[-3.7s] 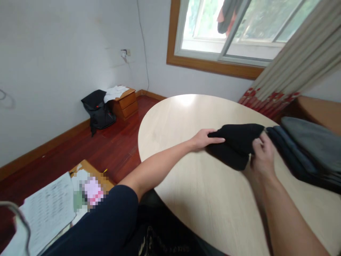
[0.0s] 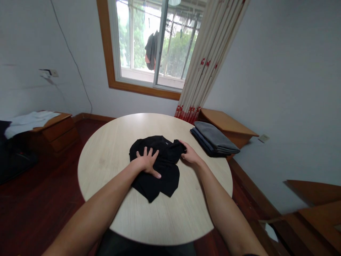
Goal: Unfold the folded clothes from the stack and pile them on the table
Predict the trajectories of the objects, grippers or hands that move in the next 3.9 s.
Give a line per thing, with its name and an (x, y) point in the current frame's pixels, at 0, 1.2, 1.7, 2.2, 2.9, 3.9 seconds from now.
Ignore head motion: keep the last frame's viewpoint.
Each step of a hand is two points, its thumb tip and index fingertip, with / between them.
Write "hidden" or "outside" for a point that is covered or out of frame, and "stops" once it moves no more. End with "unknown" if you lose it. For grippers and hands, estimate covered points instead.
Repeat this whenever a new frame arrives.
black shirt: (161, 165) (153, 139) (160, 148) (164, 169) (132, 128) (118, 132)
grey shirt: (215, 137) (215, 137) (215, 137) (215, 137) (215, 137) (209, 131)
left hand: (160, 180)/(160, 152) (122, 123)/(125, 121) unknown
right hand: (179, 154)/(177, 141) (200, 139)/(200, 136) (198, 138)/(195, 136) unknown

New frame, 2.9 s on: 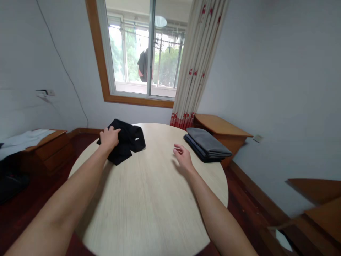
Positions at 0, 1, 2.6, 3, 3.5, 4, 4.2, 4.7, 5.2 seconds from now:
black shirt: (123, 141) (108, 147) stops
grey shirt: (208, 142) (201, 137) (151, 161) (155, 163) (153, 165) (143, 160) (150, 164) (155, 164) (157, 164)
left hand: (117, 139)/(120, 131) (150, 155)/(152, 146) unknown
right hand: (174, 150)/(173, 146) (198, 143)/(195, 137) (182, 146)/(182, 145) (171, 160)/(171, 153) (175, 151)/(176, 155) (188, 144)/(187, 146) (176, 152)/(178, 145) (169, 167)/(169, 150) (179, 154)/(174, 144)

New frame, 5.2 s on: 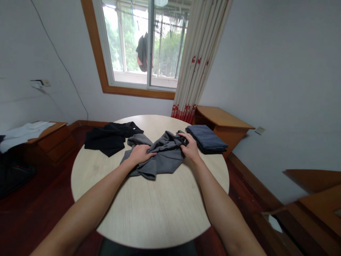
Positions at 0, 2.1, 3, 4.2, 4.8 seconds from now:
grey shirt: (160, 154) (156, 159) (158, 166) (123, 131) (117, 135)
left hand: (157, 152)/(152, 154) (161, 158)/(153, 136) (154, 161)/(161, 155) (112, 143)/(112, 133) (151, 151)/(151, 150)
right hand: (182, 145)/(177, 135) (172, 145)/(173, 136) (171, 164)/(164, 153) (155, 129)/(155, 120) (200, 144)/(204, 139)

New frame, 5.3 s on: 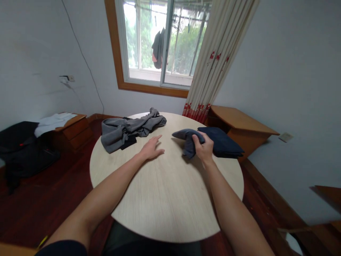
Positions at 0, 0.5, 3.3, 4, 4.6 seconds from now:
blue-grey shirt with white trim: (190, 141) (183, 150) (168, 155) (176, 170) (163, 157)
left hand: (164, 151)/(163, 136) (164, 141)/(163, 144) (148, 135)/(147, 132) (162, 147)/(163, 147) (152, 132)/(154, 136)
right hand: (196, 135)/(195, 133) (197, 133)/(195, 134) (188, 136)/(192, 138) (179, 156)/(178, 154) (189, 145)/(189, 145)

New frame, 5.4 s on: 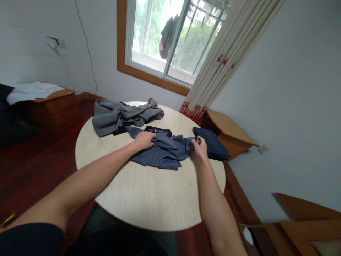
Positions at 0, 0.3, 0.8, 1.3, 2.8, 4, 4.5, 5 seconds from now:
blue-grey shirt with white trim: (162, 149) (159, 149) (153, 136) (136, 67) (118, 113) stops
navy polo shirt: (213, 144) (213, 144) (213, 144) (213, 144) (172, 149) (157, 161) (159, 163) (159, 165)
left hand: (154, 142)/(155, 140) (161, 137)/(160, 131) (151, 118)/(149, 114) (145, 89)/(142, 79) (156, 135)/(155, 138) (151, 123)/(144, 131) (154, 134)/(153, 132) (159, 147)/(157, 147)
right hand: (192, 138)/(195, 136) (171, 141)/(170, 136) (185, 135)/(182, 135) (196, 135)/(193, 135) (191, 133)/(191, 133) (176, 151)/(175, 152) (177, 141)/(176, 143) (170, 151)/(164, 147)

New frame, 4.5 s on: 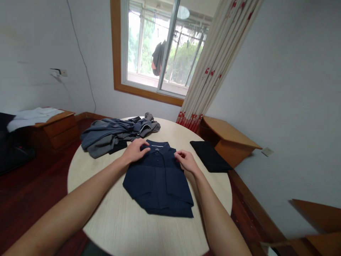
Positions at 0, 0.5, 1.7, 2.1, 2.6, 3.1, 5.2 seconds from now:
navy polo shirt: (159, 179) (159, 181) (158, 162) (153, 192) (151, 194) (154, 189) (109, 132)
left hand: (149, 149)/(149, 147) (156, 163)/(155, 162) (153, 161)/(152, 158) (147, 148)/(148, 151) (144, 164)/(145, 162) (150, 162)/(151, 148) (144, 133)/(141, 124)
right hand: (174, 154)/(174, 157) (167, 165)/(162, 162) (178, 153)/(178, 151) (198, 146)/(202, 143) (178, 162)/(177, 159) (196, 143)/(196, 146) (200, 152)/(200, 151)

